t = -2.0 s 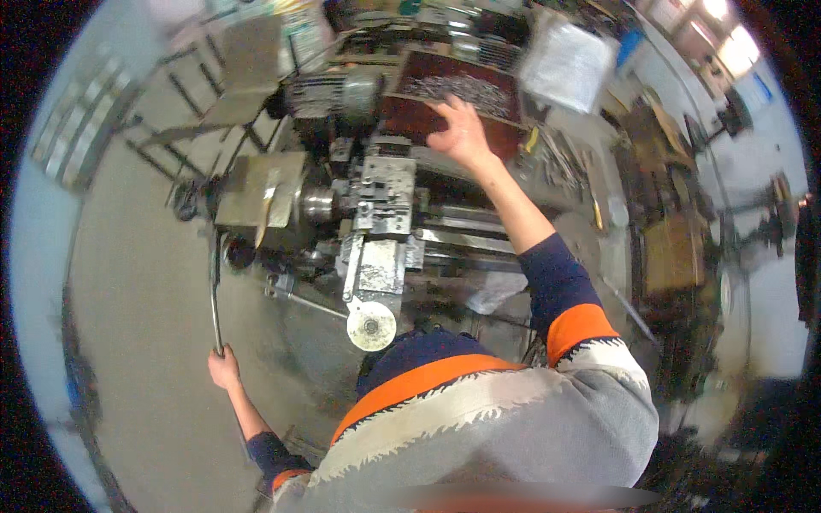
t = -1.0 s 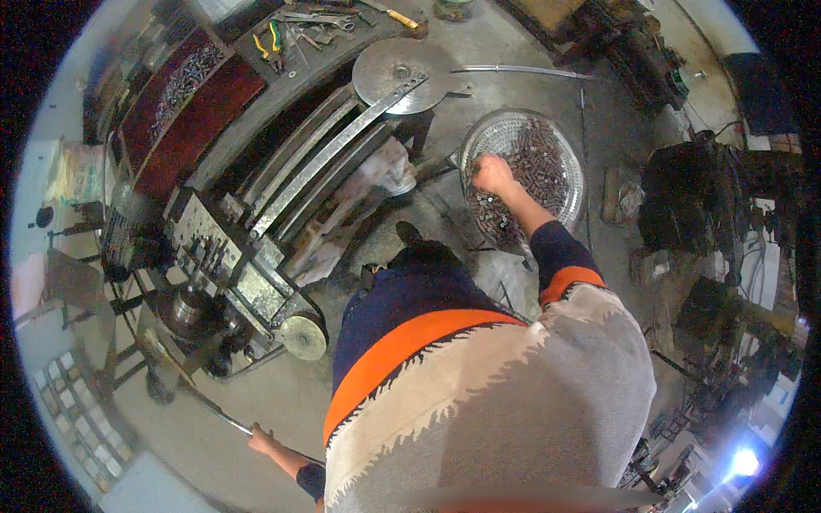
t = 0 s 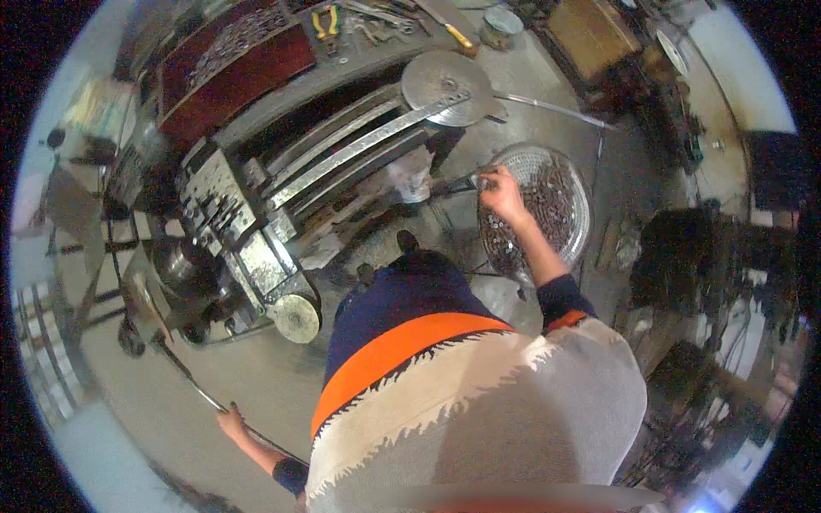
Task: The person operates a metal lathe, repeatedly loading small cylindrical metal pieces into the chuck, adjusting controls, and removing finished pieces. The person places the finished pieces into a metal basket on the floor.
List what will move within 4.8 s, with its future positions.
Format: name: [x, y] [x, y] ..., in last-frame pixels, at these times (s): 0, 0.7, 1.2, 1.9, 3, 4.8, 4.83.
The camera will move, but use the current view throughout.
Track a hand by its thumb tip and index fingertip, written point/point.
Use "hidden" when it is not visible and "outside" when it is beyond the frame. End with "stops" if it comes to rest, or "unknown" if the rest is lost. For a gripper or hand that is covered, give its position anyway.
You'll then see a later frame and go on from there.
long steel collet lever: [192, 381] [208, 432] [208, 432] [212, 418] [193, 421] stops
small metal cylinder: [484, 183] [280, 280] [251, 298] [206, 244] stops
left hand: [230, 405]/[225, 407] [280, 278]/[286, 287] [255, 304]/[254, 304] [244, 439]/[237, 440] [221, 442]/[217, 442] [238, 337]/[232, 335] [240, 339]/[233, 336]
right hand: [479, 197]/[479, 179] [323, 293]/[298, 288] [276, 285]/[264, 284] [219, 239]/[212, 237] [219, 228]/[212, 226] [460, 183]/[453, 166] [462, 179]/[457, 162]

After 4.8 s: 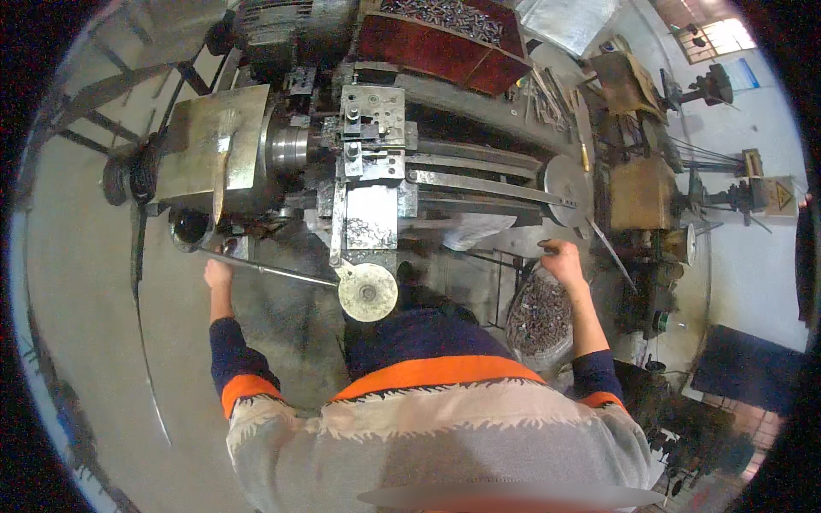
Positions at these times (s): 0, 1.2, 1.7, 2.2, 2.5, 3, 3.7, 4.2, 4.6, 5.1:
feed lever with brass disc: [280, 273] [275, 276] [276, 275] [273, 269] [277, 303] [285, 326] [285, 324] [281, 341] stops
feed lever with large steel disc: [612, 254] [585, 253] [581, 259] [593, 243] [599, 237] [583, 252] [602, 235] [610, 229] stops
lathe carriage with tool block: [373, 131] [370, 130] [375, 128] [375, 129] [375, 142] [376, 148] [379, 140] [380, 144] [371, 153] [371, 153]
left hand: [226, 261]/[219, 253] [224, 249]/[227, 251] [224, 251]/[225, 250] [215, 258]/[215, 262] [227, 303]/[231, 309] [234, 339]/[236, 338] [234, 337]/[240, 339] [222, 360]/[220, 364] [212, 283]/[200, 279] [242, 250]/[234, 255]
right hand: [542, 258]/[544, 243] [577, 265]/[583, 264] [572, 269]/[576, 273] [584, 252]/[589, 253] [593, 243]/[598, 244] [576, 263]/[580, 266] [598, 245]/[601, 247] [594, 229]/[604, 224] [556, 268]/[564, 259] [562, 292]/[565, 292]

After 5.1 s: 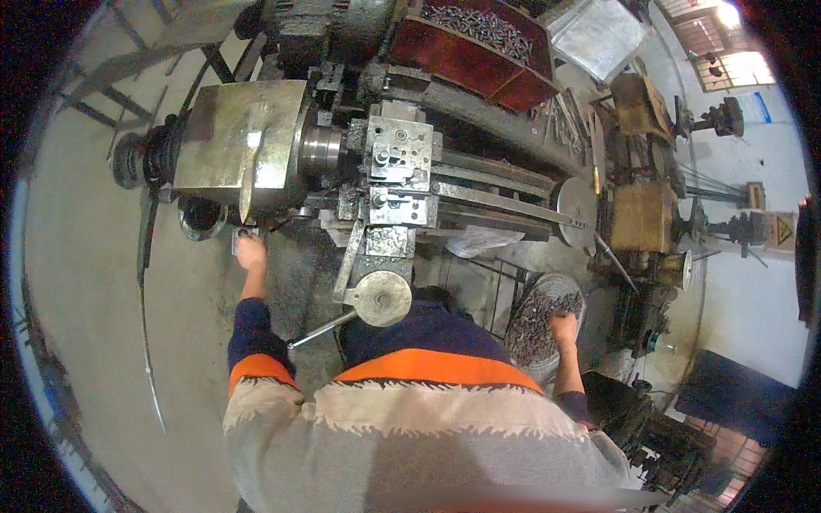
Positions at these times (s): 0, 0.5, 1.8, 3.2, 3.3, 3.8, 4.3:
long steel collet lever: [142, 308] [142, 308] [142, 308] [189, 284] [178, 285] [147, 285] [140, 280]
small metal cylinder: hidden [465, 148] [394, 235] [350, 154] [354, 152] stops
left hand: [253, 236]/[244, 240] [215, 246]/[209, 241] [373, 222]/[388, 221] [204, 337]/[200, 339] [182, 344]/[177, 343] [143, 333]/[139, 328] [153, 295]/[144, 289]
right hand: [555, 313]/[558, 313] [481, 162]/[473, 141] [411, 248]/[392, 238] [364, 158]/[356, 145] [365, 158]/[360, 147] [364, 159]/[360, 148] [418, 166]/[411, 145]

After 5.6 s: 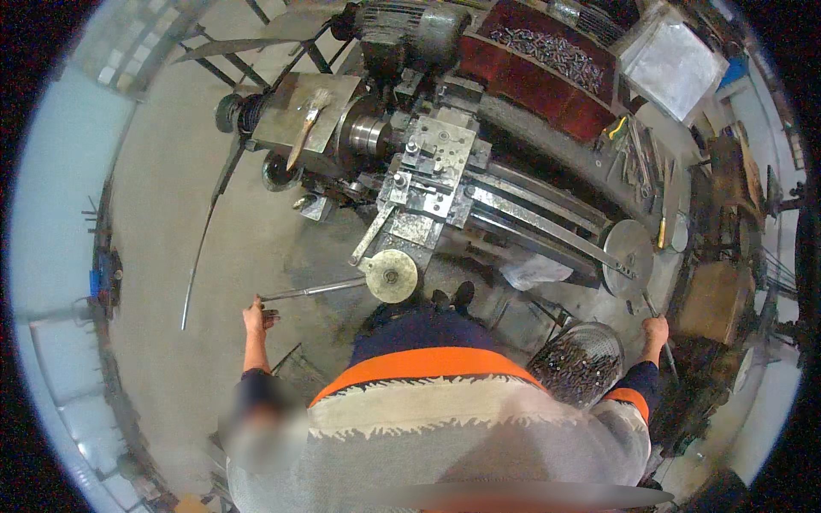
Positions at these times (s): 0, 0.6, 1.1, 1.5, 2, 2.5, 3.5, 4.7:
feed lever with brass disc: [312, 290] [324, 274] [320, 272] [325, 270] [336, 234] [330, 241] [329, 233] [329, 233]
feed lever with large steel disc: [658, 327] [628, 337] [622, 335] [637, 335] [639, 337] [626, 346] [665, 331] [665, 331]
lathe carriage with tool block: [434, 167] [444, 156] [438, 157] [438, 156] [446, 148] stops
left hand: [262, 292]/[268, 301] [273, 268]/[276, 268] [271, 262]/[271, 263] [279, 260]/[280, 260] [304, 201]/[306, 201] [300, 201]/[303, 204] [287, 212]/[293, 217] [323, 219]/[319, 216]
right hand: [649, 327]/[653, 326] [618, 345]/[624, 347] [614, 344]/[619, 348] [632, 336]/[631, 344] [635, 339]/[638, 343] [615, 352]/[618, 357] [690, 292]/[690, 274] [593, 304]/[609, 254]

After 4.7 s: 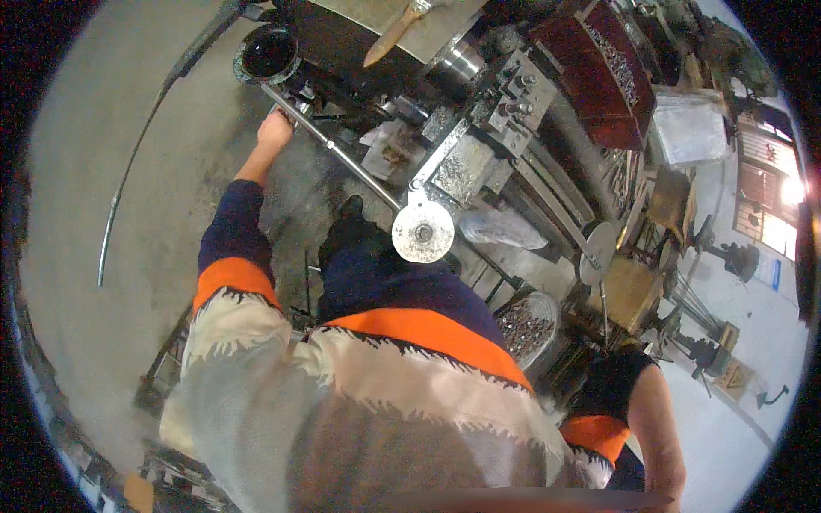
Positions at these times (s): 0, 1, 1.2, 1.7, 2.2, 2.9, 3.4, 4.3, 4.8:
long steel collet lever: [141, 139] [180, 157] [204, 150] [235, 132] stops
small metal cylinder: [485, 83] [473, 72] [477, 75] [552, 208] [594, 259] hidden hidden hidden hidden
left hand: [291, 117]/[284, 112] [167, 197]/[171, 210] [183, 198]/[191, 212] [438, 172]/[445, 147] [576, 257]/[587, 244] [544, 233]/[550, 222] [471, 196]/[469, 181] [503, 231]/[509, 216] [492, 233]/[495, 218]
right hand: [679, 354]/[699, 337] [477, 85]/[474, 71] [480, 85]/[480, 75] [557, 256]/[539, 214] [589, 306]/[575, 259] [611, 257]/[602, 221] [547, 199]/[554, 178] [519, 313]/[520, 315] [521, 308]/[522, 308]

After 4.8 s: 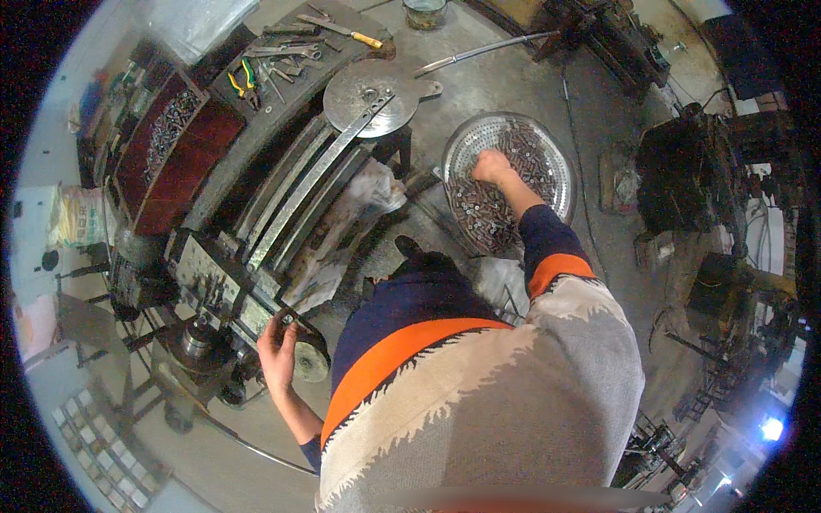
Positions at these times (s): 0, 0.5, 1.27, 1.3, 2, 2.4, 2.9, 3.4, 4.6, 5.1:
long steel collet lever: [244, 442] [244, 442] [244, 442] [244, 442] [244, 442] [267, 450] [271, 458] [250, 464] [253, 474] [253, 474]
feed lever with large steel disc: [485, 49] [485, 49] [485, 49] [485, 49] hidden hidden hidden hidden [471, 64] [483, 86]
lathe carriage with tool block: [208, 280] [208, 280] [208, 280] [208, 280] [208, 280] [208, 280] hidden hidden [249, 225] [224, 268]
small metal cylinder: hidden [473, 160] [294, 287] [295, 293] [206, 313] [211, 304] [212, 301] [211, 304] [209, 314] [209, 314]
left hand: [292, 325]/[286, 313] [290, 326]/[282, 312] [290, 297]/[299, 309] [289, 299]/[298, 311] [267, 445]/[263, 440] [309, 466]/[300, 470] [306, 477]/[304, 478] [275, 484]/[269, 483] [255, 404]/[261, 400] [248, 394]/[258, 394]
right hand: [478, 173]/[483, 166] [469, 169]/[473, 164] [326, 315]/[312, 312] [325, 315]/[310, 312] [213, 320]/[206, 316] [215, 310]/[213, 308] [217, 309]/[212, 308] [216, 307]/[208, 306] [470, 70]/[463, 48] [488, 89]/[492, 80]

